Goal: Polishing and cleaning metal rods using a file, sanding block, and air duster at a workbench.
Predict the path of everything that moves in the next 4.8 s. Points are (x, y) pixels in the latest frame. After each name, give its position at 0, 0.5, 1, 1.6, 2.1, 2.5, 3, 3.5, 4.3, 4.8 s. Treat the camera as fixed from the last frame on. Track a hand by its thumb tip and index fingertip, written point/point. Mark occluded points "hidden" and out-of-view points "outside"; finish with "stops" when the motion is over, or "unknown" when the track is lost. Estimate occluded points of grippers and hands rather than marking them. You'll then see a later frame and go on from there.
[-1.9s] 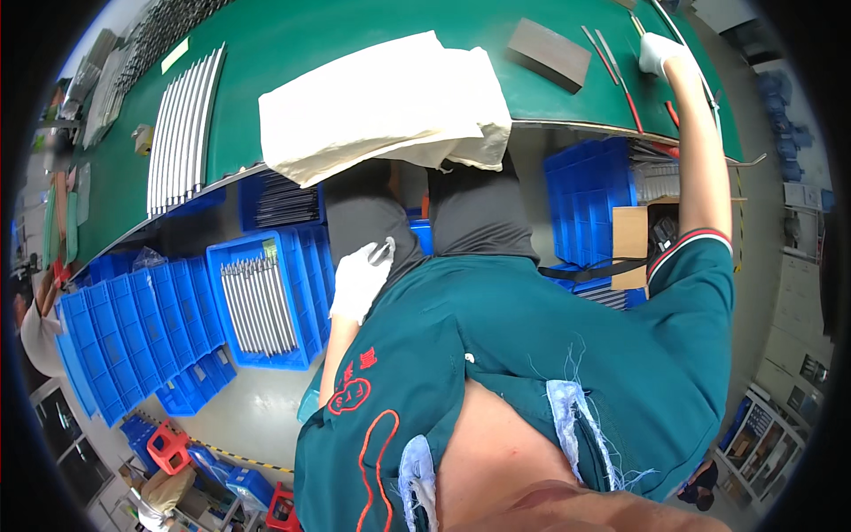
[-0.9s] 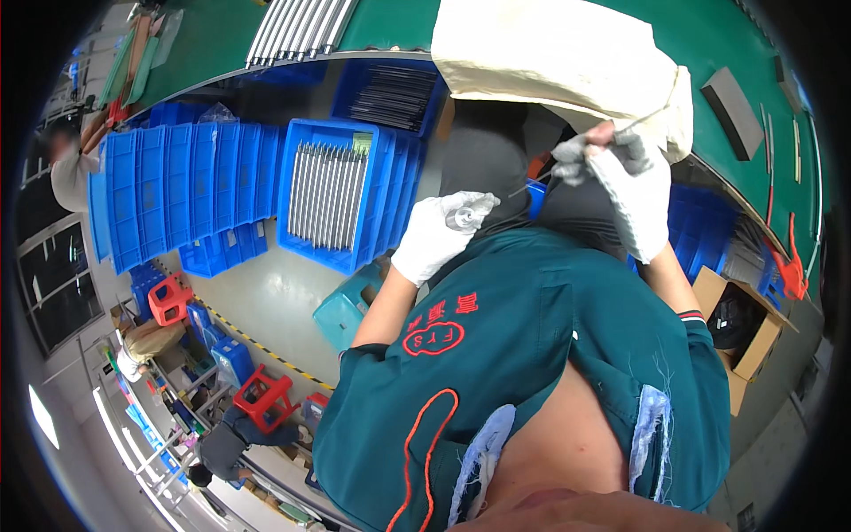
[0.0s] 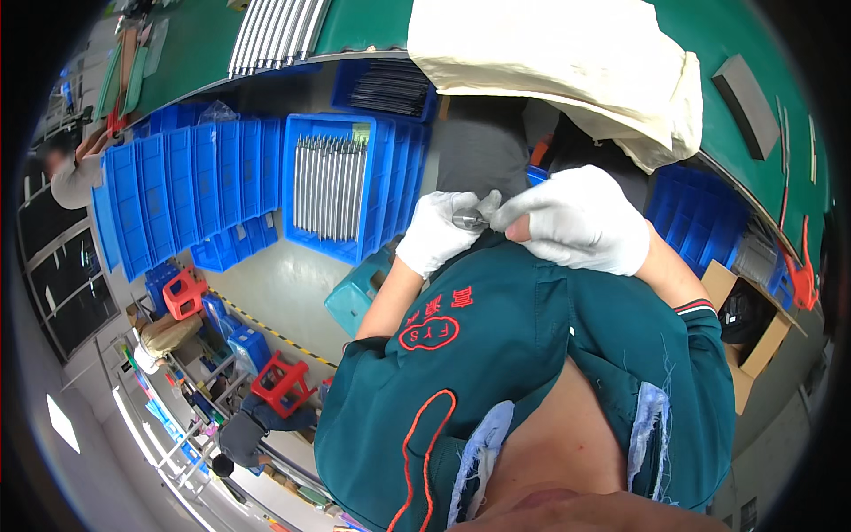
polished metal rod: (468, 221) (466, 223) (469, 226) (448, 231) (457, 226) (465, 228) (457, 223) (445, 200) (479, 207) (484, 222)
thin needle file: (532, 223) (566, 216) (569, 236) (575, 215) (572, 209) (556, 230) (765, 189) hidden hidden hidden
red-handled flat file: (781, 136) (781, 136) (781, 136) (781, 136) (781, 136) (781, 136) (781, 136) (781, 136) (673, 175) (514, 234)
left hand: (490, 218)/(475, 222) (488, 218)/(470, 225) (494, 216)/(470, 227) (481, 204)/(456, 229) (484, 214)/(459, 231) (489, 222)/(468, 229) (485, 206)/(463, 221) (503, 167)/(497, 198) (518, 189)/(518, 180) (508, 213)/(533, 188)
right hand: (530, 246)/(521, 231) (533, 233)/(525, 223) (539, 242)/(534, 240) (549, 224)/(552, 225) (545, 218)/(546, 221) (536, 234)/(525, 231) (775, 187)/(786, 156) (805, 162)/(807, 156) (761, 161)/(749, 126) (541, 239)/(491, 232)

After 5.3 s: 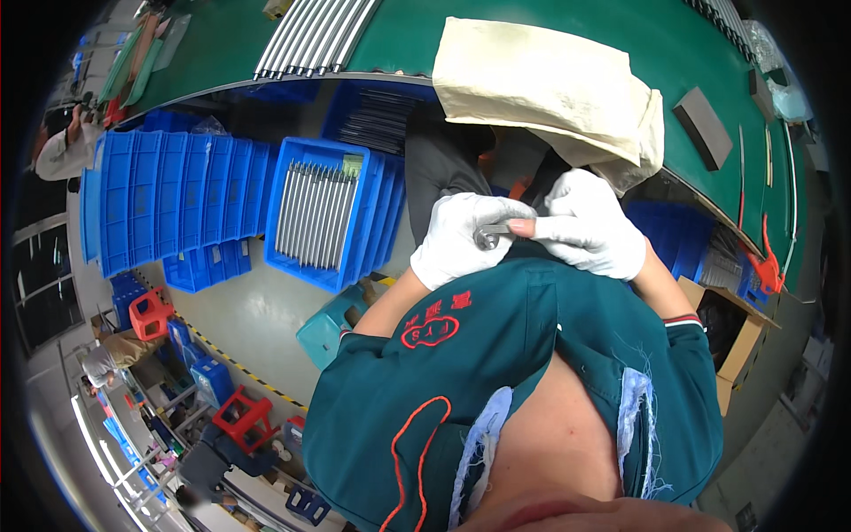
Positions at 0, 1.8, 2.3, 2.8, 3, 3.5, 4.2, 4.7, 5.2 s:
polished metal rod: (485, 238) (500, 249) (503, 201) (498, 239) (505, 241) (509, 243) (498, 238) (495, 231) (499, 244)
red-handled flat file: (503, 229) (487, 243) (527, 186) (486, 232) (515, 231) (533, 215) (509, 230) (526, 209) (486, 237)
left hand: (508, 230)/(525, 217) (512, 250)/(520, 237) (516, 207)/(504, 182) (518, 237)/(524, 222) (520, 238)/(525, 226) (521, 252)/(523, 250) (512, 233)/(525, 217) (509, 218)/(524, 197) (508, 226)/(529, 211)
right hand: (536, 236)/(498, 227) (546, 241)/(510, 234) (529, 207)/(519, 174) (536, 237)/(504, 231) (551, 230)/(521, 222) (571, 208)/(542, 202) (550, 230)/(509, 220) (570, 223)/(549, 206) (536, 242)/(508, 233)

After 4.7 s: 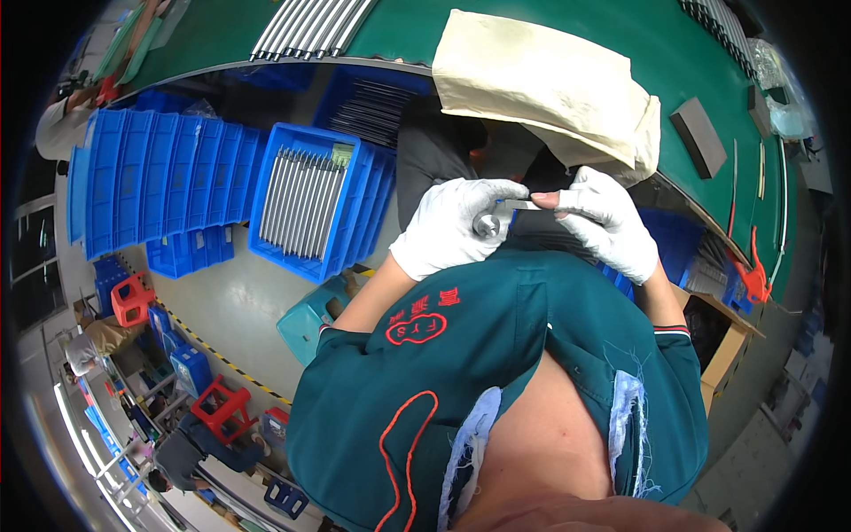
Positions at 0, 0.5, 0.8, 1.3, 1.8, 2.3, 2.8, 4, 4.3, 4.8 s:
polished metal rod: (487, 225) (489, 238) (485, 236) (490, 201) (463, 178) (479, 218) (477, 212) (454, 180) (457, 200) (461, 191)
red-handled flat file: (521, 202) (480, 228) (475, 227) (484, 192) (524, 172) (469, 208) (472, 200) (706, 177) (741, 178) (741, 178)
gray sanding block: (699, 137) (699, 137) (699, 137) (699, 137) (699, 137) (699, 137) (699, 137) (721, 127) (530, 179) (534, 185)
left hand: (501, 212)/(518, 191) (499, 221)/(521, 206) (497, 221)/(514, 207) (507, 210)/(510, 171) (490, 164)/(509, 140) (486, 210)/(501, 203) (494, 221)/(501, 222) (477, 170)/(488, 158) (478, 206)/(476, 190) (490, 203)/(487, 184)
right hand: (563, 221)/(543, 202) (528, 238)/(501, 227) (525, 236)/(504, 223) (493, 224)/(494, 186) (547, 186)/(527, 146) (522, 221)/(487, 209) (541, 206)/(496, 196) (732, 151)/(722, 121) (578, 162)/(524, 152) (548, 176)/(510, 158)

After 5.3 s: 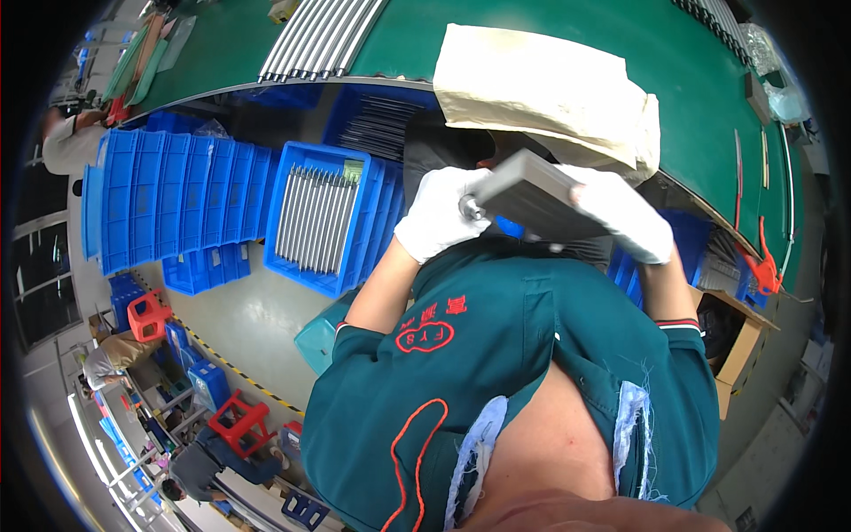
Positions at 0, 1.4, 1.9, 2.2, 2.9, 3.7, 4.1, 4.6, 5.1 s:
polished metal rod: (471, 207) (472, 220) (490, 228) (489, 229) (490, 234) (467, 219) (471, 215) (482, 217) (468, 156)
gray sanding block: (537, 197) (705, 125) (705, 125) (705, 125) (705, 125) (705, 125) (703, 117) (535, 194) (544, 162)
left hand: (488, 209)/(495, 187) (494, 206)/(500, 202) (509, 226)/(502, 220) (510, 226)/(504, 221) (502, 233)/(508, 221) (490, 212)/(501, 210) (490, 208)/(502, 206) (500, 217)/(502, 202) (489, 156)/(471, 127)
right hand: (553, 190)/(525, 185) (643, 150)/(641, 126) (512, 222)/(484, 218) (511, 220)/(485, 219) (509, 226)/(485, 223) (693, 118)/(719, 92) (696, 128)/(722, 111) (554, 205)/(526, 170) (571, 153)/(530, 139)

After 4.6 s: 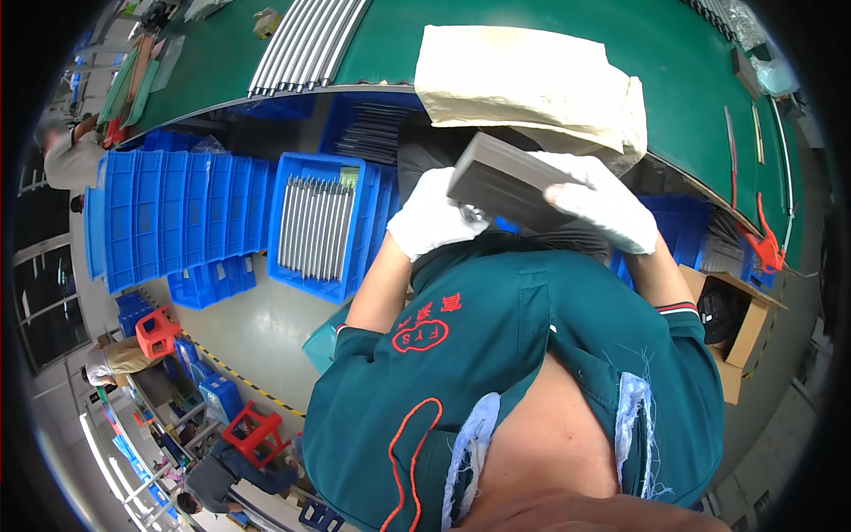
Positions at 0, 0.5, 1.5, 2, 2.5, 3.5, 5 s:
polished metal rod: (472, 213) (453, 153) (479, 150) (459, 124) (468, 125) (459, 185) (434, 217)
gray sanding block: (512, 182) (516, 149) (498, 109) (507, 123) (517, 135) (702, 108) (702, 108)
left hand: (489, 211)/(490, 197) (474, 152)/(454, 124) (496, 159)/(480, 132) (474, 134)/(457, 111) (485, 132)/(475, 106) (468, 171)/(473, 159) (456, 232)/(450, 204)
right hand: (537, 193)/(509, 162) (549, 140)/(510, 131) (550, 102)/(516, 97) (541, 112)/(504, 119) (558, 125)/(511, 124) (670, 118)/(687, 92) (435, 225)/(425, 209)

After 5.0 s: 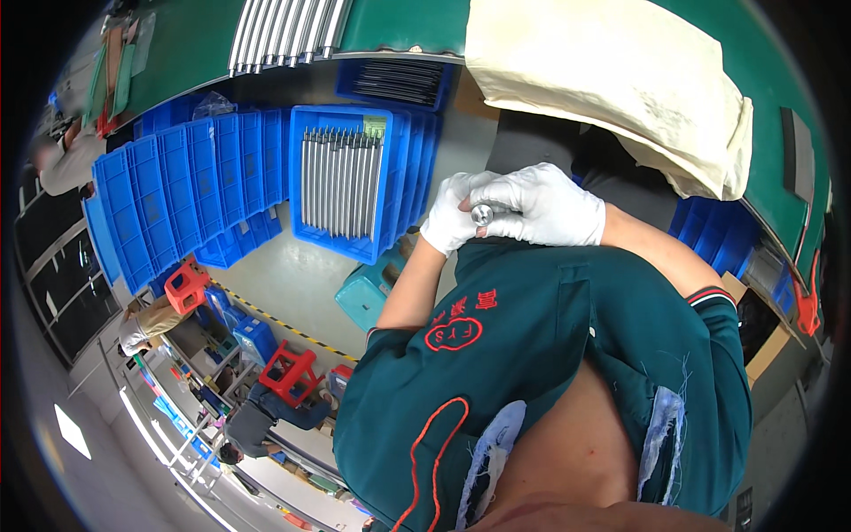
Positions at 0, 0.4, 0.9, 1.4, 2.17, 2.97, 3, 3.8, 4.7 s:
polished metal rod: (484, 213) (489, 217) (498, 221) (499, 219) (538, 210) (572, 150) (571, 149) (581, 158) (503, 168)
orange air duster gun: (807, 307) (807, 307) (807, 307) (807, 307) (807, 307) (807, 307) (807, 307) (807, 307) (784, 294)
left hand: (508, 226)/(501, 187) (504, 216)/(503, 189) (505, 233)/(502, 207) (503, 234)/(502, 211) (558, 215)/(557, 209) (592, 130)/(601, 159) (593, 131)/(601, 158) (607, 128)/(612, 155) (527, 178)/(500, 183)
right hand: (488, 234)/(476, 211) (493, 240)/(476, 214) (495, 243)/(487, 216) (499, 242)/(489, 212) (581, 179)/(555, 156) (545, 224)/(540, 220) (543, 227)/(541, 222) (604, 211)/(577, 204) (782, 315)/(778, 285)

